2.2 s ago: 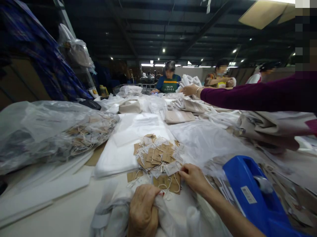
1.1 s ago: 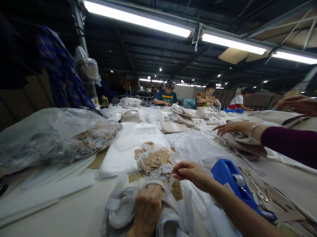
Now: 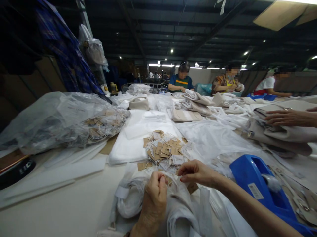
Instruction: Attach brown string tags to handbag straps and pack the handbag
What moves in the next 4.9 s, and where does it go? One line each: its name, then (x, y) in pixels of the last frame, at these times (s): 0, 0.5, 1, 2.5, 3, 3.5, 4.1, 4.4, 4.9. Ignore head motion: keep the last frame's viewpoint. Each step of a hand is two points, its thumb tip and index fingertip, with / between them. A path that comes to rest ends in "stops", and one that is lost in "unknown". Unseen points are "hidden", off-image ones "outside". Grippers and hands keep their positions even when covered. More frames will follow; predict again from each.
brown cardboard tag with white string: (192, 187) (190, 189) (189, 190) (184, 180) (184, 179) (184, 178) hidden hidden hidden
beige handbag with white-wrapped straps: (161, 207) (160, 209) (163, 208) (162, 195) (162, 199) (162, 203) (159, 208) stops
left hand: (161, 177)/(165, 182) (164, 185)/(173, 184) (165, 184)/(171, 186) (166, 186)/(166, 190) unknown
right hand: (182, 181)/(180, 179) (180, 179)/(176, 181) (174, 182)/(172, 182) (229, 159)/(229, 163) (201, 160)/(204, 157) unknown

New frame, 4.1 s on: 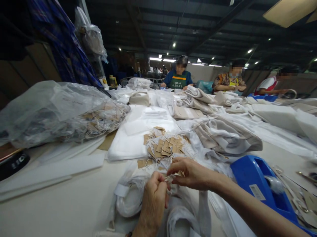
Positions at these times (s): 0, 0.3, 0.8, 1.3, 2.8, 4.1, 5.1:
beige handbag with white-wrapped straps: (161, 209) (159, 209) (160, 209) (160, 211) (160, 211) (160, 215) (158, 222)
left hand: (165, 185)/(165, 186) (164, 183)/(164, 185) (164, 183)/(165, 185) (167, 181)/(168, 185) (165, 179)/(164, 186) (172, 185)/(168, 176) (177, 186)/(166, 161)
right hand: (174, 181)/(167, 179) (173, 179)/(167, 182) (176, 180)/(171, 184) (177, 176)/(170, 174) (178, 179)/(173, 182) (179, 185)/(171, 176) (180, 174)/(174, 174)

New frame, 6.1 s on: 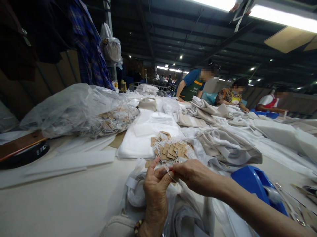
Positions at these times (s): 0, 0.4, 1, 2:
left hand: (171, 170)/(156, 159) (170, 171)/(160, 165) (178, 180)/(176, 180) (183, 182)/(183, 178)
right hand: (172, 175)/(176, 181) (172, 177)/(175, 166) (185, 173)/(184, 177) (194, 165)/(196, 176)

